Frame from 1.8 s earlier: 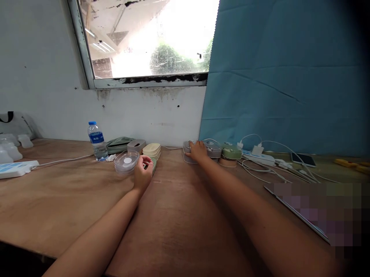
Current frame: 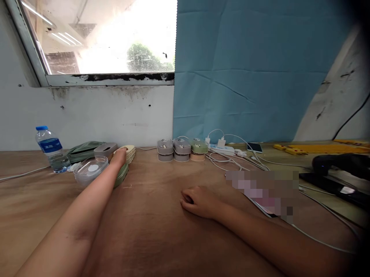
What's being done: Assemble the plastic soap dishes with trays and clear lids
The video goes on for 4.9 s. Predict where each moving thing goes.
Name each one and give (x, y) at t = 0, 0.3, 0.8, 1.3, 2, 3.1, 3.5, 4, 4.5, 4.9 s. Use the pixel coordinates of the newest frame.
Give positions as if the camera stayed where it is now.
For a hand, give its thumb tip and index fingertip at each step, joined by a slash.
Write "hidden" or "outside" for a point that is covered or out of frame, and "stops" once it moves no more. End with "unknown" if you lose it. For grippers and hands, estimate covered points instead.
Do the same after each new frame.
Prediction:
cream soap dish tray: (128, 149) (136, 141) (168, 195) (165, 197) (163, 213) stops
green slotted soap dish insert: (121, 175) (121, 175) (121, 175) (112, 173) (165, 182) (167, 193) (167, 195) (166, 199) stops
left hand: (126, 152)/(129, 149) (134, 151)/(133, 144) (153, 203)/(160, 197) (122, 177)/(126, 168) (153, 195)/(155, 186) (154, 207)/(157, 198) (154, 209)/(157, 201) (153, 217)/(156, 207) (123, 171)/(127, 166) (93, 174)/(98, 168)
right hand: (183, 201)/(190, 204) (186, 197)/(188, 197) (187, 205)/(181, 196) (188, 212)/(176, 201) (184, 205)/(177, 177) (185, 209)/(173, 195) (186, 212)/(173, 197) (187, 216)/(173, 200) (189, 216)/(172, 201) (188, 213)/(173, 201)

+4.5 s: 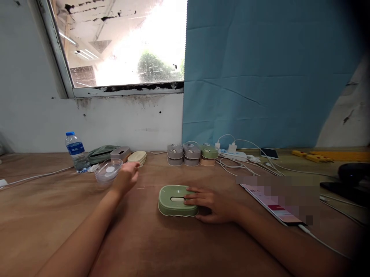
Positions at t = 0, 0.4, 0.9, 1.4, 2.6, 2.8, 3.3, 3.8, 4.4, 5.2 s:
cream soap dish tray: (177, 215) (177, 215) (177, 215) (177, 215) (177, 215) (177, 215) (177, 215) (177, 215) (177, 215) (154, 189)
green slotted soap dish insert: (178, 200) (177, 201) (177, 200) (179, 201) (179, 201) (179, 201) (179, 201) (179, 201) (177, 203) (154, 180)
clear plastic lid: (109, 170) (114, 168) (115, 153) (170, 177) (186, 182) (185, 183) (180, 186) (177, 193) (177, 193) (155, 171)
left hand: (138, 173)/(141, 169) (111, 175)/(115, 169) (115, 157)/(110, 156) (152, 170)/(149, 168) (183, 212)/(177, 199) (172, 204)/(173, 183) (165, 187)/(163, 169) (164, 193)/(164, 180) (164, 194)/(167, 185) (128, 171)/(131, 172)
right hand: (200, 219)/(184, 203) (199, 216)/(184, 203) (199, 217)/(184, 203) (198, 207)/(191, 191) (185, 209)/(194, 176) (190, 209)/(195, 175) (196, 206)/(192, 179) (194, 207)/(187, 184) (196, 213)/(186, 187) (164, 189)/(156, 181)

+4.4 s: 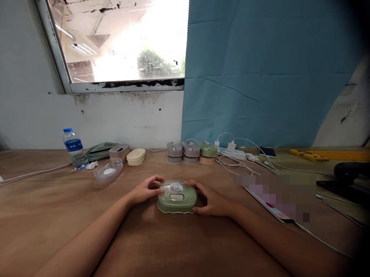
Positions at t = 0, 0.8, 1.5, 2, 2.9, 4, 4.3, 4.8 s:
cream soap dish tray: (176, 212) (154, 187) hidden hidden hidden hidden hidden hidden
green slotted soap dish insert: (177, 200) (154, 178) (155, 157) (159, 157) stops
clear plastic lid: (177, 191) (155, 168) (156, 152) (159, 152) stops
cream soap dish tray: (136, 155) (136, 155) (136, 155) (136, 155) (164, 170) (175, 192) (173, 205) (173, 205)
gray slotted soap dish insert: (119, 149) (119, 149) (119, 149) (119, 149) (119, 149) (129, 139) (173, 179) (172, 192)
left hand: (164, 191)/(166, 182) (128, 168)/(130, 169) (136, 166)/(139, 171) (145, 171)/(146, 171) (155, 180)/(153, 173) (129, 151)/(126, 143) (158, 191)/(160, 175) (156, 202)/(163, 190)
right hand: (195, 210)/(185, 184) (164, 187)/(156, 178) (159, 164)/(153, 157) (192, 202)/(194, 206) (198, 196)/(197, 195) (192, 205)/(184, 195) (190, 206)/(185, 178) (192, 206)/(179, 192)

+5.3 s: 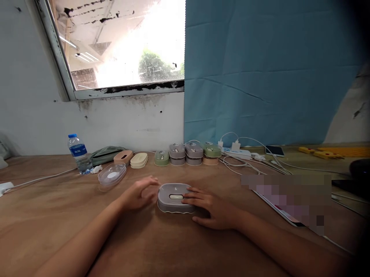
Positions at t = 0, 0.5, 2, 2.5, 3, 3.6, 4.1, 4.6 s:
cream soap dish tray: (176, 212) (176, 212) (176, 212) (172, 212) (171, 216) (170, 217) (169, 220) (168, 220)
gray slotted soap dish insert: (176, 198) (177, 198) (175, 201) (175, 201) (173, 203) (173, 204) (172, 206) (172, 207)
clear plastic lid: (112, 175) (117, 173) (178, 189) (175, 191) (173, 192) (173, 193) stops
left hand: (151, 192)/(157, 183) (116, 176)/(117, 172) (145, 173)/(145, 178) (162, 190)/(158, 183) (160, 190)/(157, 184) (159, 190)/(157, 184) (158, 191)/(159, 185) (158, 202)/(164, 183)
right hand: (197, 221)/(182, 202) (197, 217)/(182, 202) (185, 203)/(177, 178) (182, 209)/(172, 182) (179, 215)/(171, 184) (188, 226)/(171, 185) (183, 228)/(170, 188) (185, 225)/(169, 188)

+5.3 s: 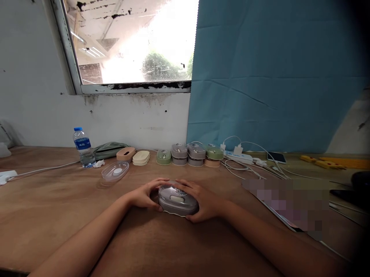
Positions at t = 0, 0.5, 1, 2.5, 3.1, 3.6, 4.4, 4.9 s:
cream soap dish tray: (175, 214) (177, 197) hidden hidden hidden hidden hidden hidden
gray slotted soap dish insert: (177, 202) (181, 187) (156, 155) (164, 152) stops
clear plastic lid: (177, 192) (183, 181) (156, 149) (164, 146) stops
cream soap dish tray: (141, 156) (141, 156) (141, 156) (146, 152) (166, 169) (185, 205) (185, 205) (183, 218)
pink slotted soap dish insert: (126, 154) (126, 154) (126, 154) (126, 154) (126, 154) (126, 154) (129, 144) (184, 202)
left hand: (161, 212)/(171, 184) (164, 189)/(157, 175) (159, 148)/(156, 150) (146, 161)/(146, 161) (160, 180)/(160, 179) (167, 216)/(174, 210) (131, 151)/(128, 150) (166, 207)/(171, 205)
right hand: (191, 218)/(174, 183) (186, 204)/(182, 173) (167, 184)/(170, 158) (198, 202)/(193, 195) (200, 198)/(193, 181) (202, 225)/(190, 206) (201, 222)/(189, 195) (202, 228)/(185, 196)

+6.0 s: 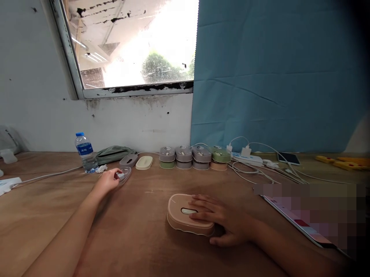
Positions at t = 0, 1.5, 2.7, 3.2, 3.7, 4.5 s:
clear plastic lid: (120, 176) (197, 187) (189, 207) stops
cream soap dish tray: (144, 162) (144, 162) (144, 162) (145, 162) (152, 185) (140, 198)
left hand: (118, 178)/(122, 174) (185, 226)/(181, 188) (171, 203)/(175, 195) (147, 170)/(150, 164) (144, 194)/(145, 192) (181, 233)/(192, 205)
right hand: (214, 244)/(192, 218) (196, 212)/(197, 171) (204, 238)/(187, 198) (206, 241)/(189, 201) (204, 239)/(188, 200) (201, 238)/(188, 201)

